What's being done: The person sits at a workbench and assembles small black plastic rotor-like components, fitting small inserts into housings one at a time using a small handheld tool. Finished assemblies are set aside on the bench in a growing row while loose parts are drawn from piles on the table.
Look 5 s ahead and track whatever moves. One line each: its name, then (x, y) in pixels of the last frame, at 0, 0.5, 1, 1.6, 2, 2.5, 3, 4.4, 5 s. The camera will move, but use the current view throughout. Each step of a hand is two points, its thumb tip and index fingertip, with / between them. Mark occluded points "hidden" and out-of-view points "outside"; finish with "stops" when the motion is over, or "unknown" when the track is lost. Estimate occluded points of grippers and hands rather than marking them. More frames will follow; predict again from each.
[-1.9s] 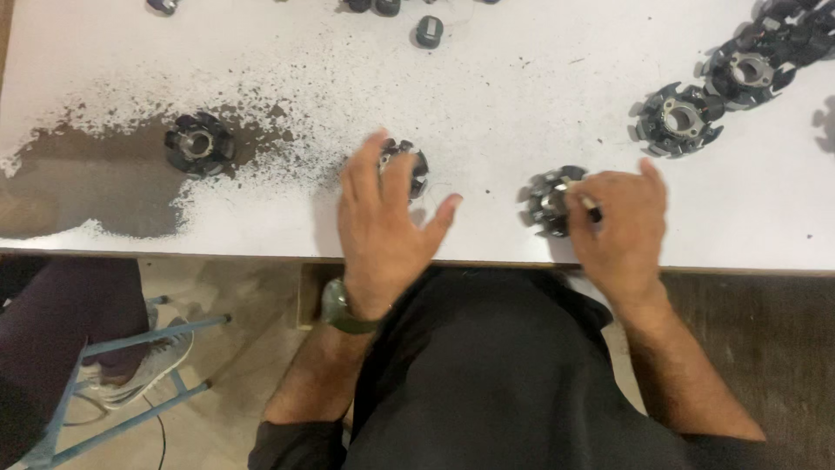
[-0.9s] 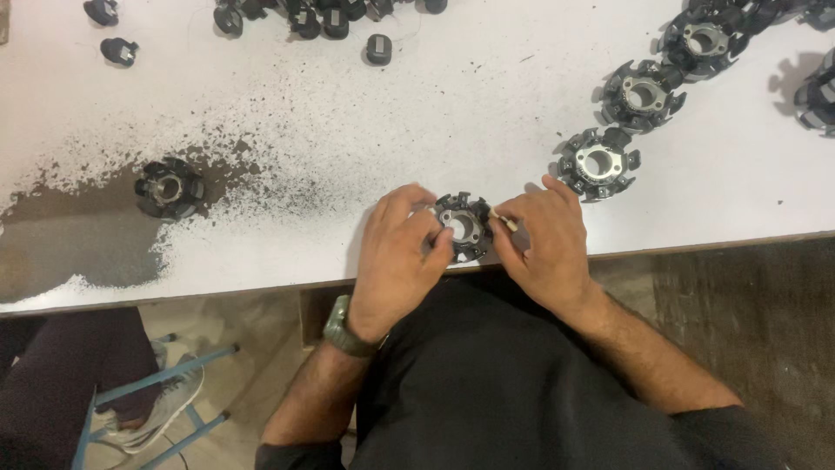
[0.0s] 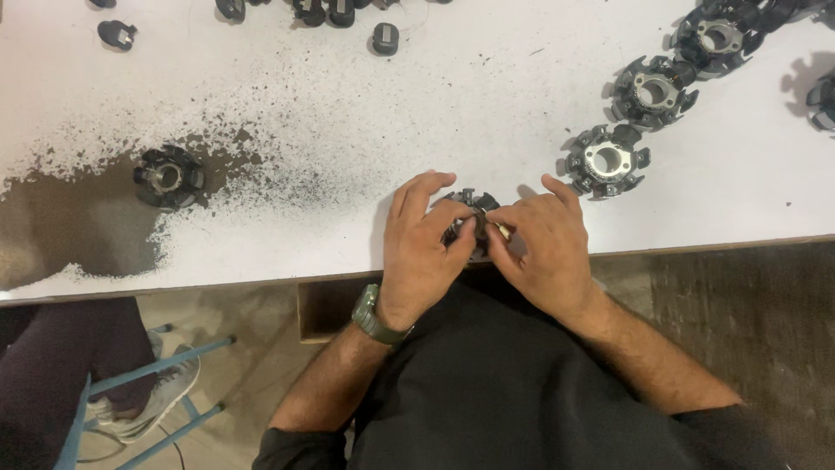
small cream-handled blade: (498, 227) (503, 222) (485, 220) (509, 216) (513, 214) (515, 218) (508, 237) (549, 169) (535, 208)
black stator with metal hub: (470, 223) (472, 218) (470, 220) (476, 225) (476, 227) (476, 228) (478, 232) (537, 161) (570, 145)
black stator with metal hub: (170, 176) (170, 176) (170, 176) (170, 176) (170, 176) (170, 176) (170, 176) (269, 182) (471, 216)
left hand: (469, 224)/(465, 214) (473, 219)/(466, 216) (466, 223)/(460, 221) (466, 215)/(459, 206) (466, 211)/(466, 200) (464, 214)/(462, 207) (465, 219)/(463, 204) (302, 217)/(181, 140) (496, 249)/(481, 185)
right hand: (492, 228)/(496, 214) (495, 226)/(500, 214) (490, 229)/(489, 221) (496, 215)/(502, 206) (502, 215)/(508, 207) (501, 218)/(510, 208) (494, 238)/(498, 227) (538, 167)/(545, 165) (537, 215)/(546, 204)

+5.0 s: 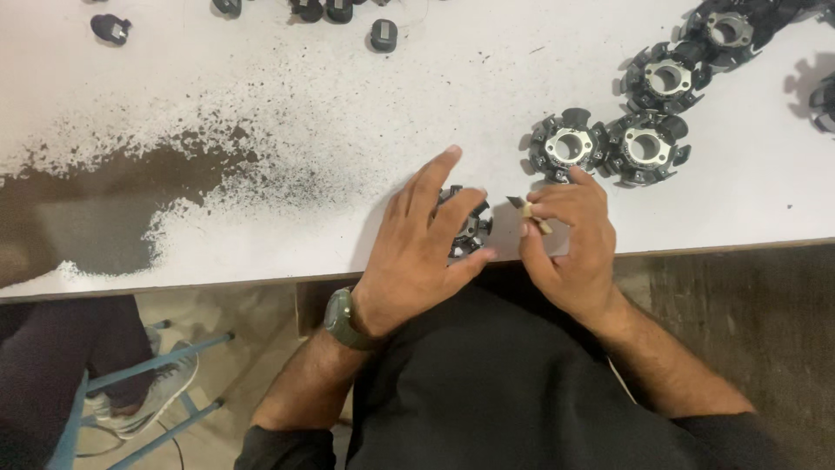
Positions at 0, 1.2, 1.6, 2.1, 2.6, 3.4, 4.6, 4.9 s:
small cream-handled blade: (528, 213) (483, 223) (483, 221) (480, 228) (496, 222) (488, 229) (474, 230) (471, 229)
left hand: (487, 255)/(472, 190) (458, 228)/(454, 216) (456, 220)/(446, 219) (445, 218)/(435, 209) (440, 219)/(439, 206) (449, 216)/(445, 205) (443, 226)/(437, 215) (442, 229)/(437, 210)
right hand: (530, 220)/(539, 209) (475, 224)/(478, 210) (477, 225)/(480, 213) (477, 230)/(478, 218) (485, 223)/(489, 210) (482, 232)/(481, 219) (466, 229)/(467, 220) (466, 230)/(467, 221)

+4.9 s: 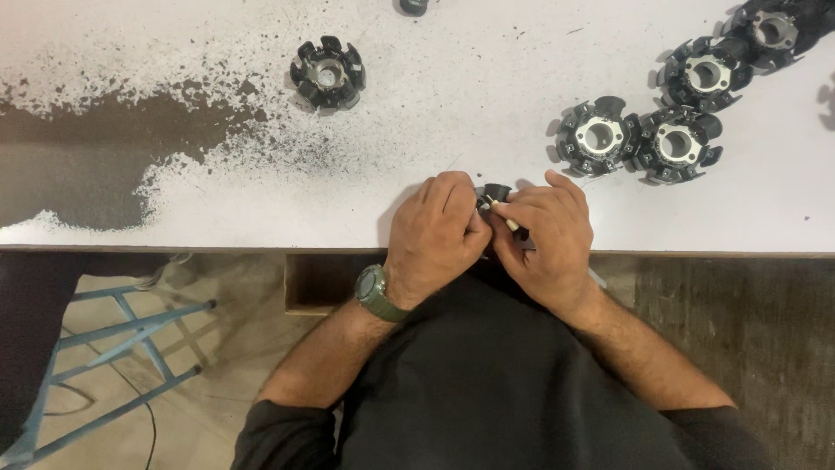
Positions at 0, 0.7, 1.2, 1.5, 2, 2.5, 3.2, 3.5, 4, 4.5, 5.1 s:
small cream-handled blade: (504, 215) (510, 210) (615, 148) (615, 170) (516, 216) (504, 211) (509, 205) (494, 198) (551, 204) (514, 197) (504, 204)
black stator with metal hub: (487, 217) (491, 222) (592, 159) (616, 153) stops
black stator with metal hub: (327, 73) (327, 73) (353, 114) (430, 184) (483, 204) (480, 201) (481, 197) (479, 198) (481, 205) (488, 210) (489, 208)
left hand: (471, 212)/(470, 192) (457, 201)/(453, 187) (382, 170)/(318, 57) (445, 223)/(437, 121) (490, 215)/(482, 184) (482, 203)/(479, 192) (481, 198)/(476, 191) (478, 205)/(472, 197) (491, 192)/(498, 178) (489, 205)/(493, 193) (474, 199)/(476, 184)
right hand: (495, 215)/(503, 206) (505, 216)/(508, 210) (615, 149)/(627, 145) (615, 169)/(633, 165) (524, 220)/(533, 210) (503, 207)/(508, 194) (507, 206)/(510, 195) (502, 209)/(500, 198) (558, 214)/(577, 206) (519, 204)/(523, 190) (510, 210)/(514, 196)

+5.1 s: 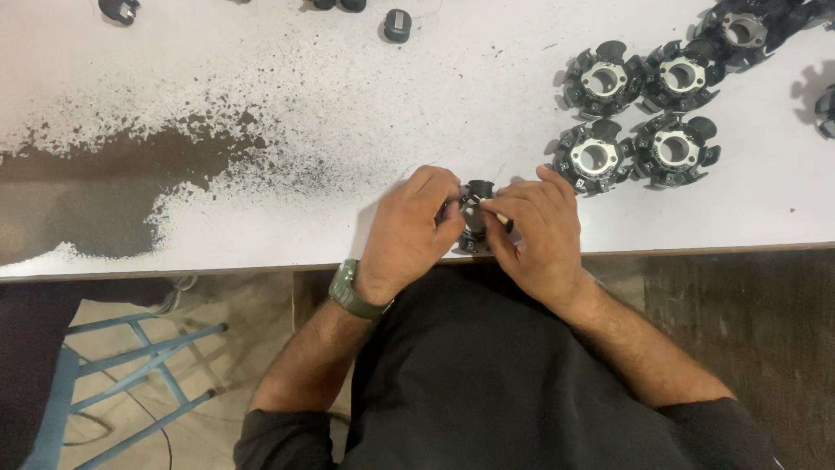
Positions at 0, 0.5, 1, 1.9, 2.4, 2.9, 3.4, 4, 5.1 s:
small cream-handled blade: (494, 211) (481, 205) (534, 203) (631, 200) (631, 200) (631, 200) (631, 200) (631, 200) (507, 201)
black stator with metal hub: (675, 149) (675, 149) (675, 149) (743, 48) (703, 91) (785, 33) outside hidden hidden
black stator with metal hub: (603, 80) (603, 80) (603, 80) (668, 72) hidden hidden hidden hidden hidden
black stator with metal hub: (594, 157) (594, 157) (594, 157) (638, 74) (615, 85) (611, 86) hidden hidden hidden
black stator with metal hub: (472, 215) (468, 217) (504, 200) (671, 48) (646, 65) (651, 67) outside hidden hidden
black stator with metal hub: (680, 76) (680, 76) (680, 76) (720, 69) (675, 107) (753, 46) hidden hidden hidden
black stator with metal hub: (742, 31) (742, 31) (742, 31) (742, 31) (742, 31) (715, 59) hidden hidden hidden
left hand: (453, 207)/(454, 192) (452, 217)/(454, 196) (536, 235)/(527, 154) (668, 105)/outside (652, 121)/(696, 8) (656, 121)/(696, 13) outside outside outside
right hand: (490, 215)/(491, 202) (480, 214)/(477, 206) (631, 218)/(635, 206) (702, 98)/(747, 58) (667, 142)/(718, 99) (743, 87)/(799, 42) outside outside (483, 177)/(489, 175)

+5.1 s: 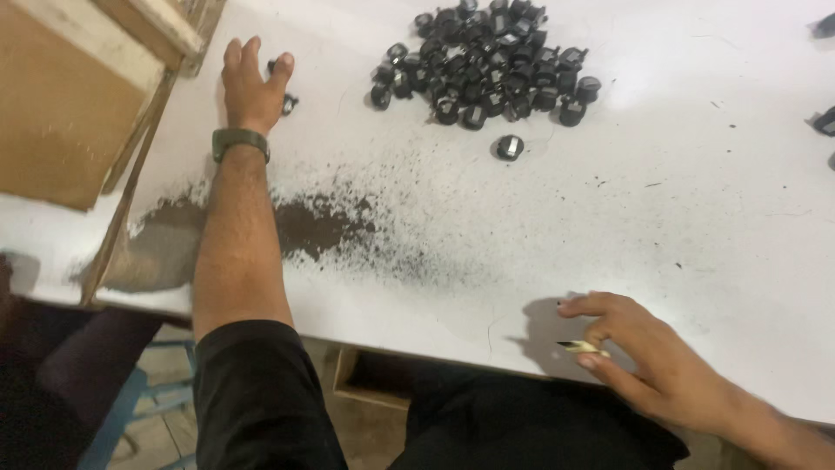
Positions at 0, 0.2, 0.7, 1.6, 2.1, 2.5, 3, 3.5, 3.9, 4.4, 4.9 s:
small cream-handled blade: (582, 347) (607, 321) (624, 330) (651, 342) (619, 327) (603, 330) (599, 333) (593, 322) (603, 336) (615, 376) (601, 388)
small black coil bobbin: (286, 103) (296, 75) (394, 93) (560, 320) (602, 357) (600, 365) (580, 361) (583, 368) (603, 372) stops
small black coil bobbin: (274, 68) hidden hidden (551, 305) (572, 300) stops
left hand: (304, 30)/(261, 4) (341, 32)/(328, 34) (439, 91)/(427, 77) (609, 370)/(582, 336) (628, 397)/(678, 360) (624, 406)/(651, 388) (609, 404)/(614, 393) (608, 411)/(626, 379) (621, 414)/(640, 401) (622, 415)/(624, 396) (618, 407)/(623, 401)
right hand: (585, 358)/(590, 356) (606, 315)/(610, 308) (652, 337)/(658, 337) (707, 389)/(731, 373) (669, 413)/(671, 383) (637, 409)/(658, 377) (628, 411)/(649, 383) (621, 412)/(633, 371) (637, 421)/(651, 386) (658, 428)/(670, 426) (639, 424)/(654, 421)

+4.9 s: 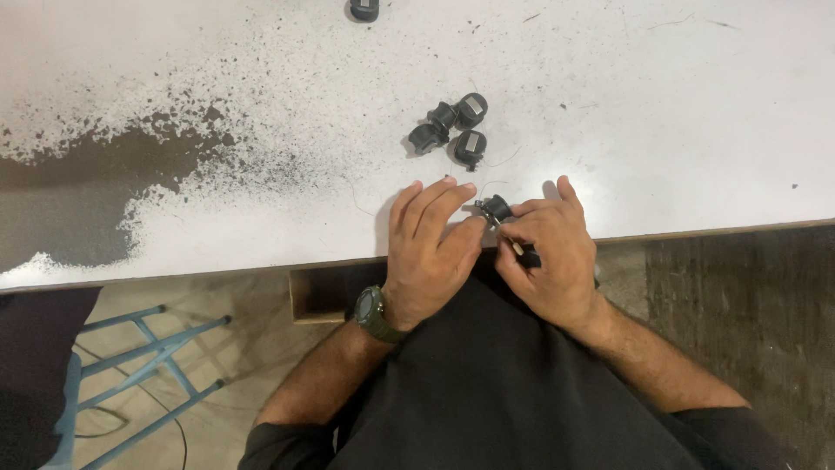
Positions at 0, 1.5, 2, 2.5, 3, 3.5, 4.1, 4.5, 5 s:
small cream-handled blade: (506, 235) (530, 180) (521, 193) (515, 196) (512, 226) (513, 243) (570, 183) (516, 177) (513, 183)
small black coil bobbin: (493, 210) (495, 210) (500, 211) (495, 219) (501, 215) (499, 216) (619, 117) stops
small black coil bobbin: (470, 148) (470, 148) (470, 148) (470, 148) (470, 148) (470, 148) (474, 140) (491, 206) (499, 215)
left hand: (480, 228)/(480, 220) (474, 223)/(473, 200) (478, 215)/(477, 208) (475, 220)/(475, 215) (480, 223)/(478, 215) (483, 227)/(479, 217) (497, 151)/(475, 133) (492, 182)/(484, 185) (489, 231)/(498, 207)
right hand: (504, 240)/(509, 230) (509, 234)/(520, 195) (496, 232)/(513, 207) (496, 238)/(507, 209) (514, 239)/(521, 231) (505, 243)/(512, 235) (572, 205)/(559, 194) (501, 225)/(505, 193) (498, 234)/(506, 196)

